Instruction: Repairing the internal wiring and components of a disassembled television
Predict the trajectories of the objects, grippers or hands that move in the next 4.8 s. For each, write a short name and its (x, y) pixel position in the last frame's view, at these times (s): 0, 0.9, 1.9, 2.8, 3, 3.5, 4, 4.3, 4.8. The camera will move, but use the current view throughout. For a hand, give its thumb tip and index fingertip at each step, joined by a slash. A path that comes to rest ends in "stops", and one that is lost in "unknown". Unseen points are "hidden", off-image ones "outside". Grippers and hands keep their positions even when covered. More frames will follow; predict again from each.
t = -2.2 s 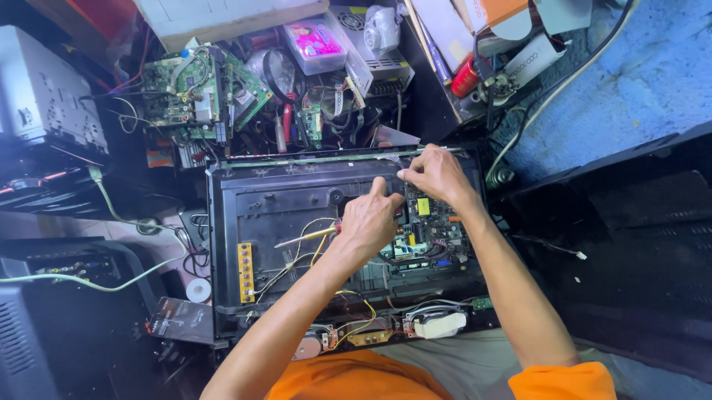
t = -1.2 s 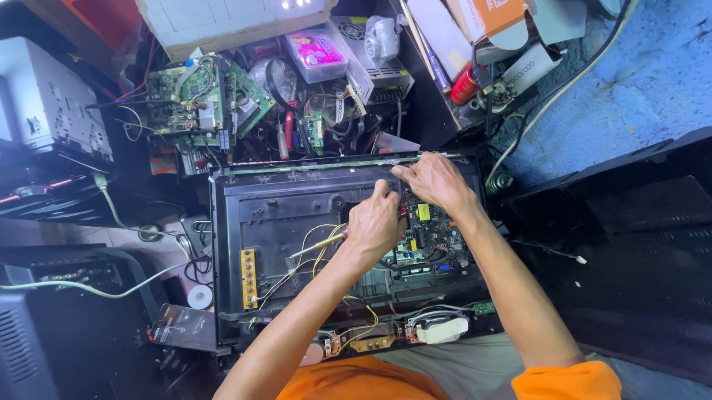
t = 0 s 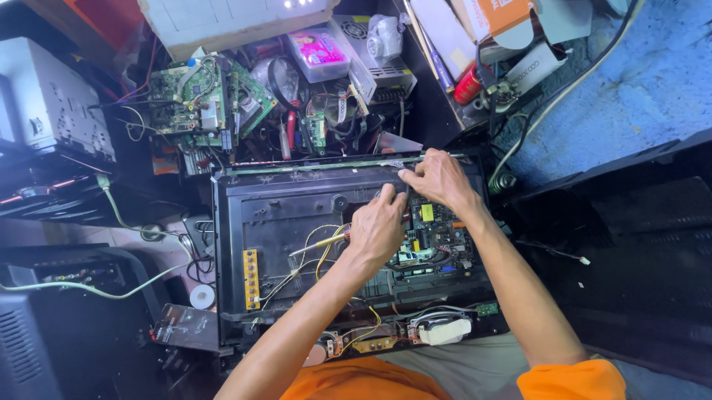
red and black handled screwdriver: (346, 234) (346, 240) (348, 243) (344, 242) (341, 244) (341, 246) (333, 248) stops
left hand: (400, 221)/(401, 203) (394, 225)/(399, 203) (398, 229)/(401, 203) (393, 229)/(401, 202) (393, 232)/(402, 201) (396, 230)/(403, 200) (392, 234)/(402, 207) (391, 238)/(404, 209) (393, 241)/(407, 212)

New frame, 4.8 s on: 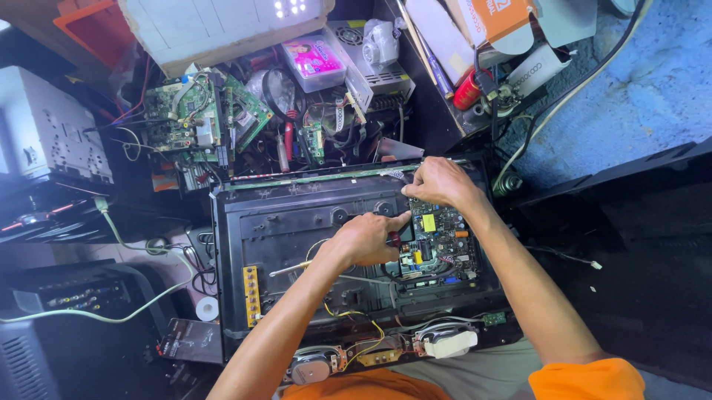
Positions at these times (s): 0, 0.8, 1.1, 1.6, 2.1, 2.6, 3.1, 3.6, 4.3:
red and black handled screwdriver: (332, 257) (368, 277) (380, 278) (381, 281) (377, 293) (387, 282) (333, 267) (301, 263) (314, 251)
left hand: (392, 254)/(406, 221) (413, 244)/(409, 213) (421, 242)/(408, 206) (424, 244)/(409, 207) (425, 254)/(410, 216) (429, 269)/(414, 226) (382, 252)/(373, 209) (376, 248)/(372, 202) (380, 246)/(381, 202)
right hand: (408, 192)/(423, 200) (408, 188)/(425, 198) (409, 189)/(425, 197) (410, 190)/(417, 195) (410, 191)/(415, 192) (411, 187)/(416, 188) (415, 196)/(418, 194) (415, 197)/(409, 195) (418, 198)/(409, 195)

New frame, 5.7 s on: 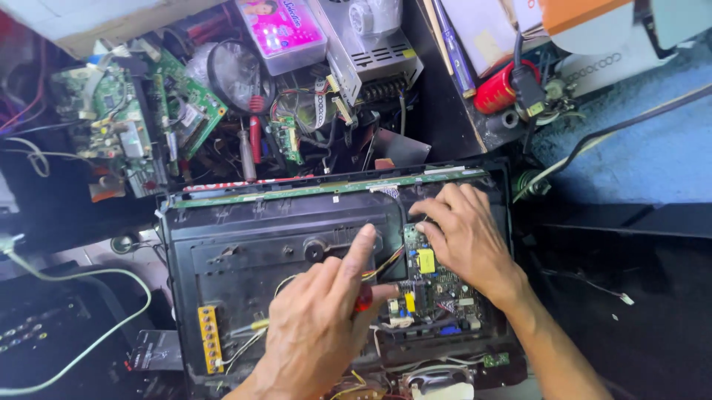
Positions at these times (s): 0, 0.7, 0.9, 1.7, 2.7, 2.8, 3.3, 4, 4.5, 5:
red and black handled screwdriver: (291, 318) (272, 392) (271, 390) (283, 361) (292, 356) (296, 349) (323, 330) (329, 335) stops
left hand: (391, 290)/(367, 227) (361, 362)/(328, 307) (358, 364)/(328, 307) (369, 347)/(351, 293) (376, 337)/(355, 284) (391, 336)/(356, 275) (403, 322)/(387, 303) (428, 218)/(425, 206) (422, 232)/(419, 217) (418, 228)/(418, 217)
right hand: (423, 227)/(415, 213) (419, 220)/(418, 216) (419, 223)/(416, 220) (404, 223)/(414, 220) (410, 223)/(418, 218) (407, 219)/(418, 217) (418, 202)/(426, 217) (427, 188)/(439, 217) (426, 183)/(430, 216) (421, 185)/(425, 218)

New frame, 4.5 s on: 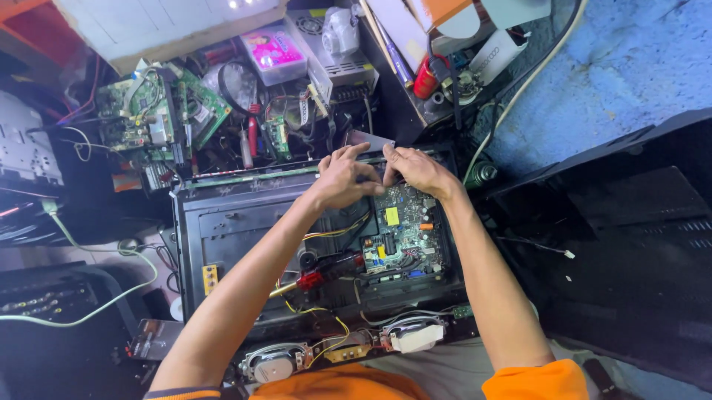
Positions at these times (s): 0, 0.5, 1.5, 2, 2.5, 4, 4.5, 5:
left hand: (384, 192)/(382, 183) (379, 187)/(381, 183) (385, 188)/(386, 181) (387, 186)/(387, 182) (386, 184)/(382, 182) (372, 186)/(367, 180) stops
right hand: (380, 145)/(389, 178) (377, 148)/(386, 181) (377, 152)/(390, 182) (379, 145)/(390, 182) (378, 143)/(392, 178) (374, 162)/(387, 189) (373, 162)/(387, 188) (372, 168)/(385, 185)

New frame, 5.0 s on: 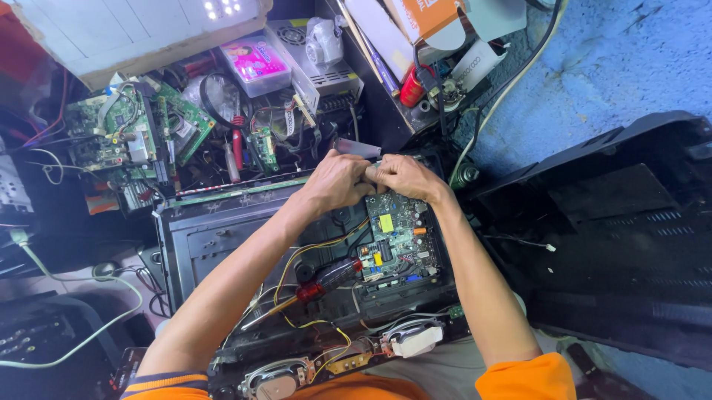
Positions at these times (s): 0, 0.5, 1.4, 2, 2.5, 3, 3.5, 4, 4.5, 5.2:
red and black handled screwdriver: (308, 292) (308, 292) (315, 265) (279, 260) (284, 243) (294, 247) (300, 247) (358, 199) (394, 171) (395, 172)
TV main circuit board with yellow transformer: (397, 238) (402, 241) (411, 263) (408, 276) stops
left hand: (371, 192)/(362, 185) (362, 182)/(363, 176) (349, 266)/(345, 225) (251, 249)/(225, 218) (216, 254)/(203, 227) (235, 252)/(221, 227) (250, 254)/(226, 226) (361, 182)/(317, 146) (419, 171)/(389, 133) (419, 172)/(390, 133)
right hand: (368, 177)/(381, 192) (374, 198)/(377, 184) (376, 194)/(378, 184) (433, 172)/(417, 162) (375, 221)/(370, 216) (372, 240)/(364, 232) (374, 243)/(369, 237) (383, 205)/(376, 197) (393, 201)/(386, 202) (391, 202)/(383, 201)

